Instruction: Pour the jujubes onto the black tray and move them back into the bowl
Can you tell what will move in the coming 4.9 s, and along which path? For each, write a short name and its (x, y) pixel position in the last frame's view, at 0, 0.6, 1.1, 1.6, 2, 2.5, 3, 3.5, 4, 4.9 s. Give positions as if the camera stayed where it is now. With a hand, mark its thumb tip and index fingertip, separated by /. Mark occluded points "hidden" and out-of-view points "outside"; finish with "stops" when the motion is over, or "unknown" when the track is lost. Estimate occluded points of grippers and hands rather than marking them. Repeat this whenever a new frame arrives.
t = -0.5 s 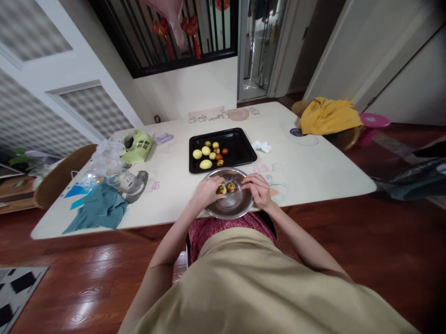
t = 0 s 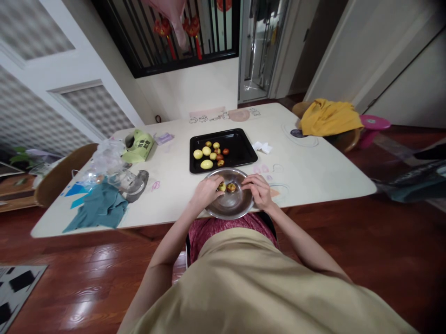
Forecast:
yellow jujube: (222, 187) (226, 201) stops
dark red jujube: (226, 151) (226, 151) (226, 151) (226, 151) (227, 152) (233, 173) (237, 196) stops
left hand: (222, 194)/(223, 184) (222, 186)/(222, 180) (204, 184)/(212, 184) (205, 190)/(215, 190) (206, 190)/(216, 190) (206, 191)/(216, 191) (205, 191)/(215, 191) (205, 191)/(215, 191) (205, 191)/(215, 191) (204, 144)/(211, 143)
right hand: (251, 186)/(240, 191) (251, 186)/(240, 191) (252, 172)/(243, 178) (229, 155)/(224, 151) (227, 156)/(222, 152) (230, 179)/(227, 170) (236, 200)/(229, 195) (240, 198)/(235, 198) (238, 196)/(233, 197) (253, 178)/(246, 183)

